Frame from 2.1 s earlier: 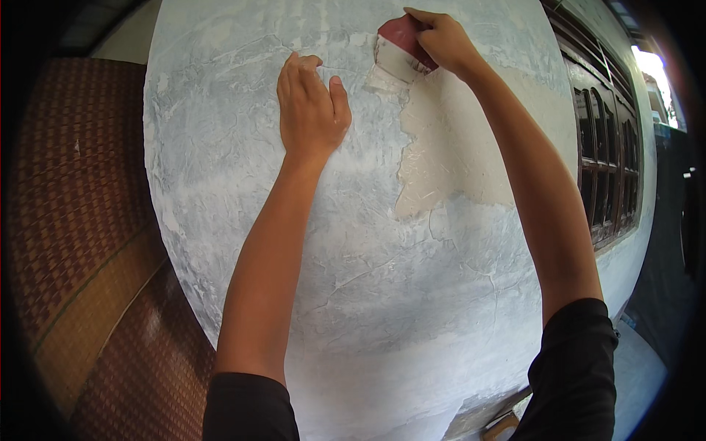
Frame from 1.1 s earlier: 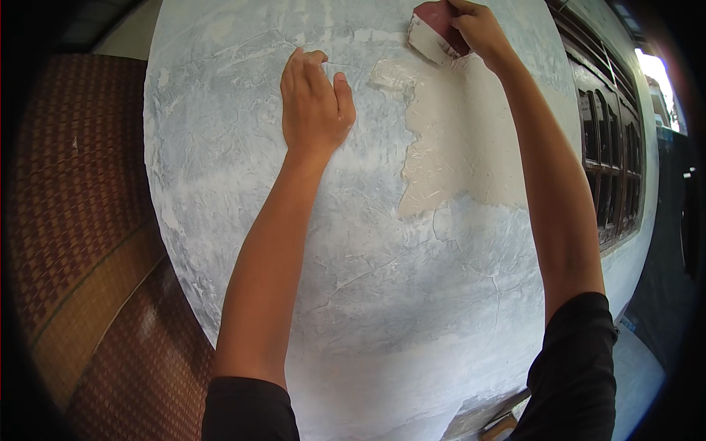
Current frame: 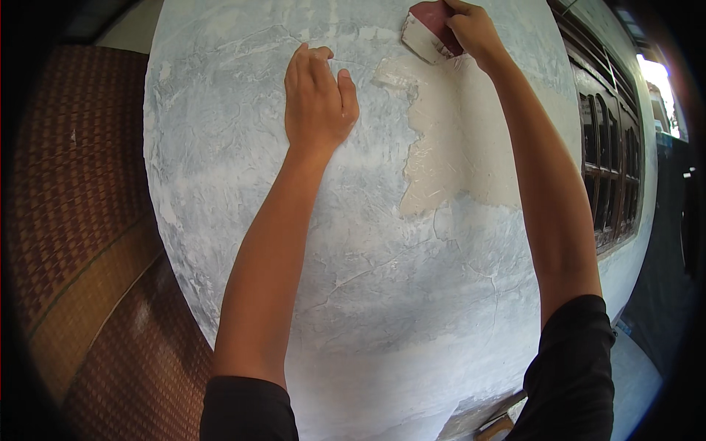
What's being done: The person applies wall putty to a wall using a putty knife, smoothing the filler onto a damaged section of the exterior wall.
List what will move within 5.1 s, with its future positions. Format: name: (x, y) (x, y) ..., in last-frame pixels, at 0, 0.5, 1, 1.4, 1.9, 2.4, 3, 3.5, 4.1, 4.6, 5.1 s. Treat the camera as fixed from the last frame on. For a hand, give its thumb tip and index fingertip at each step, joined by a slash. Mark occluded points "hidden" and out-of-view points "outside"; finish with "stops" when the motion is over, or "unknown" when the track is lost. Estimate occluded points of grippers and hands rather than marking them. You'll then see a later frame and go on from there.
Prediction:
red putty scraper: (430, 32) (413, 42) (431, 45) (444, 38) (467, 34) (519, 149) (551, 356) (534, 418) (542, 431) (557, 412) (552, 413)
left hand: (343, 73)/(329, 51) (344, 72)/(328, 51) (344, 71)/(329, 51) (342, 73)/(328, 52) (348, 74)/(338, 52) (471, 195)/(477, 183) (523, 373)/(527, 372) (506, 417)/(510, 414) outside/(511, 436) stops
right hand: (447, 23)/(432, 5) (439, 26)/(418, 5) (454, 27)/(434, 6) (465, 33)/(445, 9) (485, 29)/(478, 9) (544, 154)/(547, 142) (557, 361)/(559, 356) (538, 422)/(542, 419) (547, 432)/(550, 429) (561, 412)/(562, 408) (557, 411)/(557, 407)

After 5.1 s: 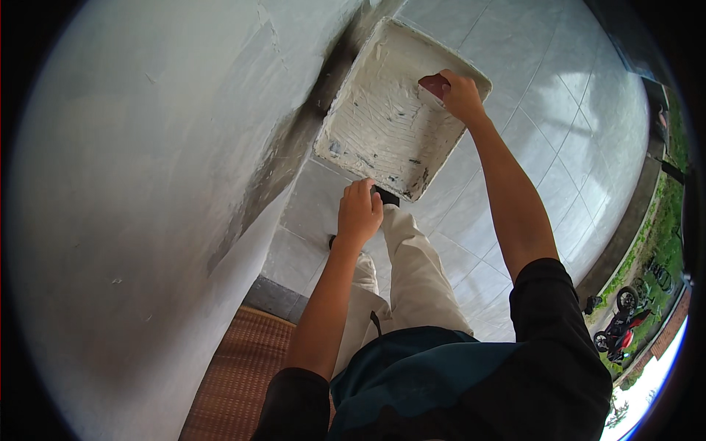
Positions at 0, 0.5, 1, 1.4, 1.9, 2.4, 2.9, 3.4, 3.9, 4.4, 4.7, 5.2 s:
red putty scraper: (434, 89) (429, 98) (425, 113) (425, 115) (408, 141) (356, 160) (284, 197) (150, 285) hidden hidden hidden hidden
left hand: (376, 196)/(371, 181) (374, 200)/(370, 187) (378, 203)/(374, 189) (377, 207)/(372, 193) (364, 215)/(357, 201) (297, 241)/(286, 229) (235, 283)/(221, 275) (184, 336)/(169, 331) (143, 425)/(135, 428) unknown
right hand: (444, 85)/(440, 74) (436, 91)/(428, 79) (433, 103)/(425, 90) (431, 107)/(423, 94) (415, 132)/(407, 119) (369, 155)/(362, 143) (292, 196)/(281, 178) (161, 284)/(141, 276) unknown

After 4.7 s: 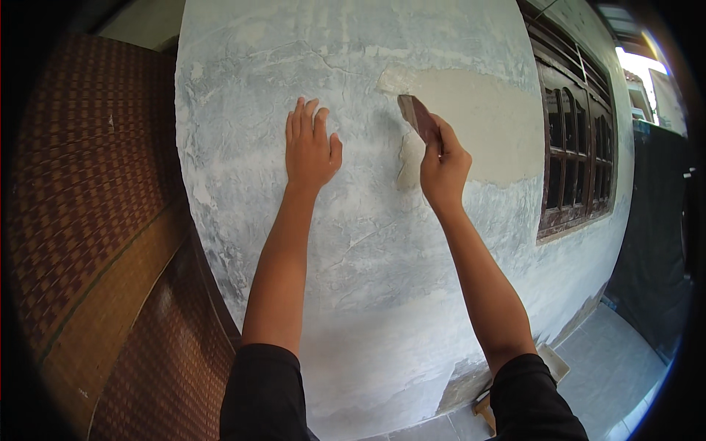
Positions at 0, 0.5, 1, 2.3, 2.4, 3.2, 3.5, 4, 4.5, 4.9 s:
red putty scraper: (418, 119) (391, 118) (380, 132) (394, 77) (395, 76) (410, 85) (420, 82) (422, 79) (403, 81) (393, 79)
left hand: (331, 136)/(328, 111) (335, 139)/(329, 116) (337, 137)/(330, 117) (347, 119)/(337, 98) stops
right hand: (431, 137)/(429, 118) (391, 140)/(382, 117) (367, 158)/(368, 136) (411, 59)/(400, 41) (410, 60)/(398, 42) (431, 68)/(424, 52) (440, 67)/(435, 52) (442, 67)/(435, 50) (419, 65)/(409, 48) (410, 59)/(400, 43)

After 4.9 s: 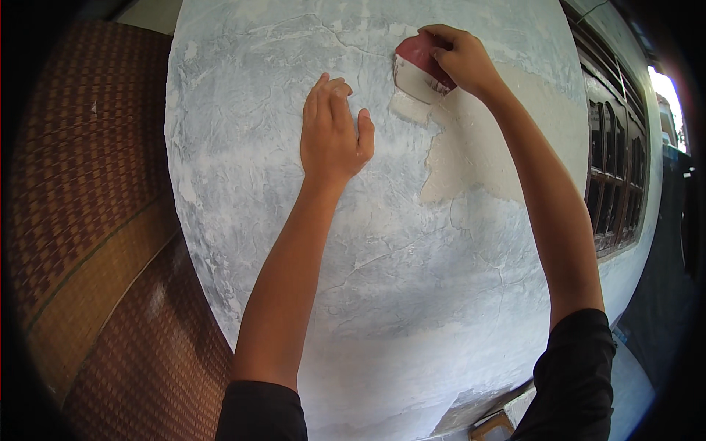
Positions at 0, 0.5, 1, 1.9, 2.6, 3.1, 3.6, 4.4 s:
red putty scraper: (424, 68) (432, 61) (471, 51) (472, 39) (474, 52) (465, 128) (494, 187) (553, 354)
left hand: (363, 113)/(350, 81) (363, 112)/(350, 81) (366, 112)/(354, 82) (364, 112)/(353, 82) (361, 112)/(350, 84) (366, 111)/(355, 84) (389, 143)/(385, 121) (503, 359)/(509, 356)
right hand: (445, 46)/(433, 26) (454, 42)/(439, 23) (484, 42)/(475, 25) (485, 32)/(477, 19) (497, 48)/(501, 40) (488, 131)/(494, 123) (515, 189)/(519, 181) (563, 355)/(565, 351)

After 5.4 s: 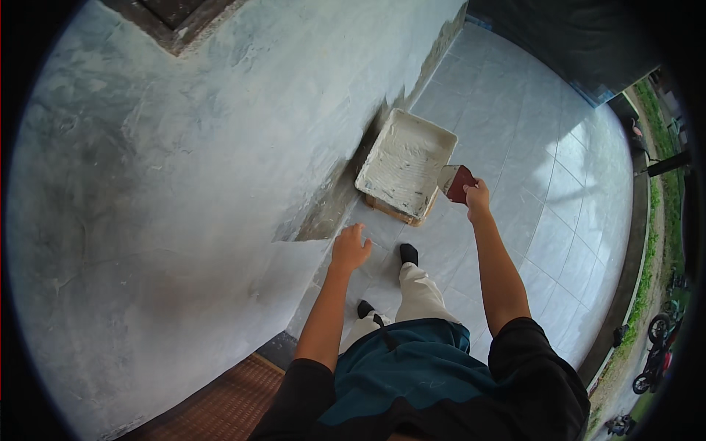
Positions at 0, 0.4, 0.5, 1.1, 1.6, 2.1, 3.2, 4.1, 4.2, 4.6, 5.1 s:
red putty scraper: (456, 183) (445, 159) (443, 156) (431, 152) (435, 156) (424, 177) (290, 250) (122, 346) (105, 350) hidden hidden
left hand: (368, 242)/(362, 228) (396, 233)/(389, 222) (401, 231)/(393, 221) (404, 228)/(398, 219) (401, 234)/(394, 227) (393, 237)/(387, 231) (277, 288)/(260, 282) (140, 369)/(125, 371) (125, 374)/(110, 376) unknown
right hand: (462, 187)/(464, 179) (451, 158)/(449, 152) (448, 156)/(446, 151) (436, 151)/(435, 150) (434, 150)/(435, 149) (429, 170)/(426, 167) (296, 239)/(289, 236) (121, 338)/(113, 331) (103, 341)/(96, 334) unknown

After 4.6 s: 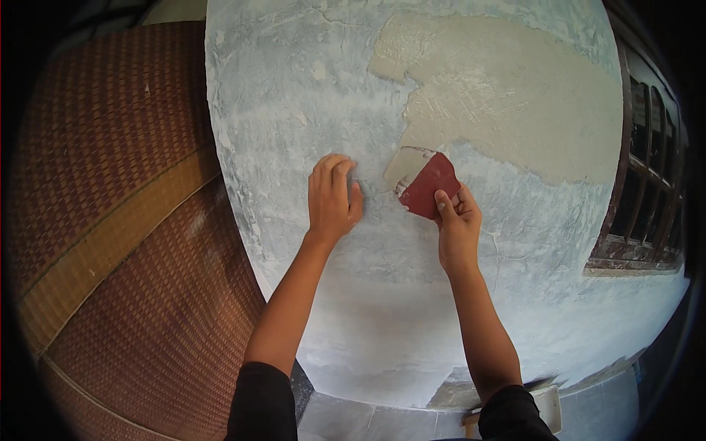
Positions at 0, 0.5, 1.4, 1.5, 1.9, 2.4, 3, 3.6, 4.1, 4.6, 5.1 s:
red putty scraper: (424, 182) (423, 110) (394, 113) (392, 120) (386, 105) (428, 67) (422, 68) (445, 66) (436, 79) (458, 82) (470, 56)
left hand: (352, 185)/(351, 163) (346, 108)/(342, 84) (335, 104)/(324, 89) (335, 103)/(325, 88) (341, 82)/(330, 64) (347, 82)/(336, 64) stops
right hand: (436, 190)/(435, 177) (435, 133)/(439, 113) (375, 141)/(379, 117) (374, 146)/(378, 122) (412, 131)/(403, 95) (450, 54)/(442, 27) (447, 56)/(447, 30) (467, 58)/(470, 35) (466, 72)/(473, 47) (483, 76)/(488, 51) (484, 50)/(488, 29)

